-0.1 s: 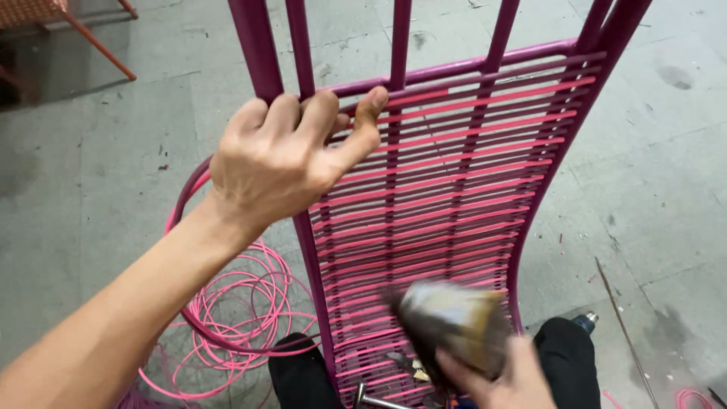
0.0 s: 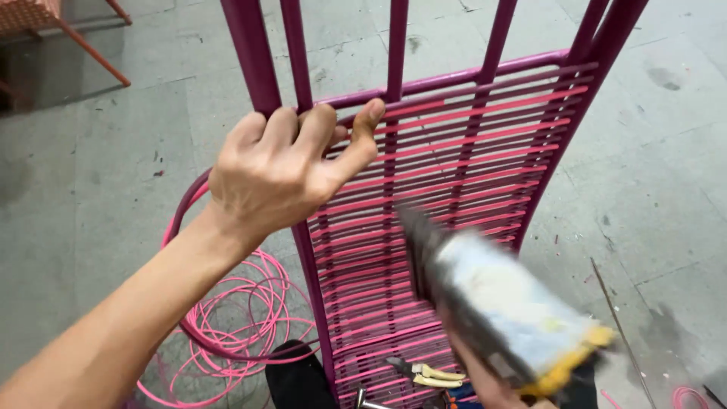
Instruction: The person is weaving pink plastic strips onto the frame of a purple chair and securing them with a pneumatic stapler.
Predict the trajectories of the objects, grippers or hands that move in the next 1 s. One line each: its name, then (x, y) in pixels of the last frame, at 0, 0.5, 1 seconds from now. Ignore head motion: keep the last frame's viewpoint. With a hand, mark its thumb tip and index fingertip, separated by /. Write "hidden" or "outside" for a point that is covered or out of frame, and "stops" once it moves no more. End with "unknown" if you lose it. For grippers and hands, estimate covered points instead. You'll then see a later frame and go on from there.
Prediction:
worn silver and yellow pneumatic stapler: (503, 309) (489, 249) (476, 244)
right hand: (448, 345)/(438, 315) (449, 283)/(445, 253) (421, 277)/(411, 260)

